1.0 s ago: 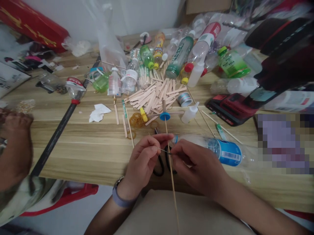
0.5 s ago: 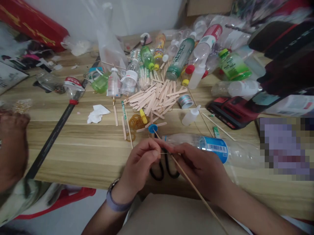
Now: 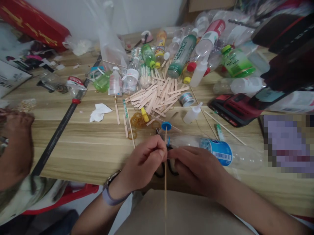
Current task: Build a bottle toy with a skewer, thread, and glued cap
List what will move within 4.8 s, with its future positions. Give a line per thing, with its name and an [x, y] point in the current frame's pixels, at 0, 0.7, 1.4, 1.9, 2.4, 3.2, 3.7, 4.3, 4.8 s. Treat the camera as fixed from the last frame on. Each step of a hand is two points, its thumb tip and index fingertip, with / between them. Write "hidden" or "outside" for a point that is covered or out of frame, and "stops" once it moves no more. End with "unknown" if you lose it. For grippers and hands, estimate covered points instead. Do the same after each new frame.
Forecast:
wooden skewer with blue cap and stick blades: [166, 157] [164, 163] [150, 128] [154, 139] [154, 138] [158, 137] [163, 139] [164, 140] [162, 139]
thin thread: [167, 151] [165, 154] [163, 138] [161, 142] [160, 144] [158, 140] hidden hidden [161, 142]
left hand: [161, 150]/[158, 161] [162, 149]/[158, 149] [154, 133]/[163, 130] [156, 139]/[160, 138] [157, 137]/[155, 132] [159, 141]/[161, 141] [161, 145]/[165, 148] [162, 147]/[166, 151] [159, 145]/[163, 140]
right hand: [178, 157]/[171, 166] [179, 153]/[168, 161] [175, 140]/[167, 143] [172, 147]/[165, 152] [171, 147]/[165, 154] [165, 143]/[161, 153] [169, 148]/[170, 160] [169, 153]/[171, 164] [171, 151]/[172, 164]

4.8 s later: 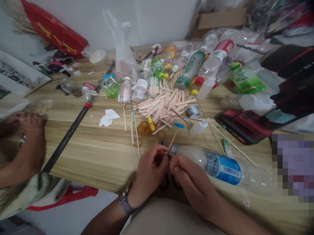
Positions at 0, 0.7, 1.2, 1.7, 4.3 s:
wooden skewer with blue cap and stick blades: [167, 151] [171, 156] [172, 158] [173, 156] [157, 149]
left hand: [164, 156]/[168, 152] [166, 163]/[174, 163] [169, 164]/[175, 165] [170, 162]/[175, 163] [161, 146]/[164, 153]
right hand: [177, 165]/[177, 179] [177, 166]/[180, 181] [179, 167]/[180, 182] [179, 167]/[182, 183] [220, 132]/[215, 125]

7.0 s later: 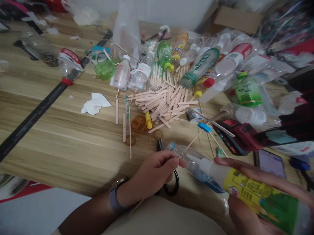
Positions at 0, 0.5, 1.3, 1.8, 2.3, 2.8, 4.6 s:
white glue bottle with yellow-green label: [250, 193] [250, 191] [250, 189] [247, 187] [245, 181] [246, 182] [242, 186]

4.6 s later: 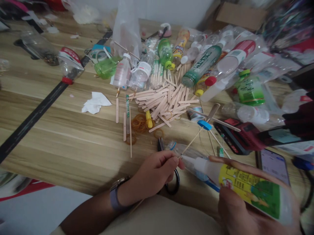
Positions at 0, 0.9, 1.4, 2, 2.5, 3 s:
white glue bottle with yellow-green label: [242, 185] [241, 188] [236, 190] hidden hidden [252, 183]
right hand: [213, 177]/[228, 168] [209, 180]/[230, 175] [209, 188]/[227, 172] unknown

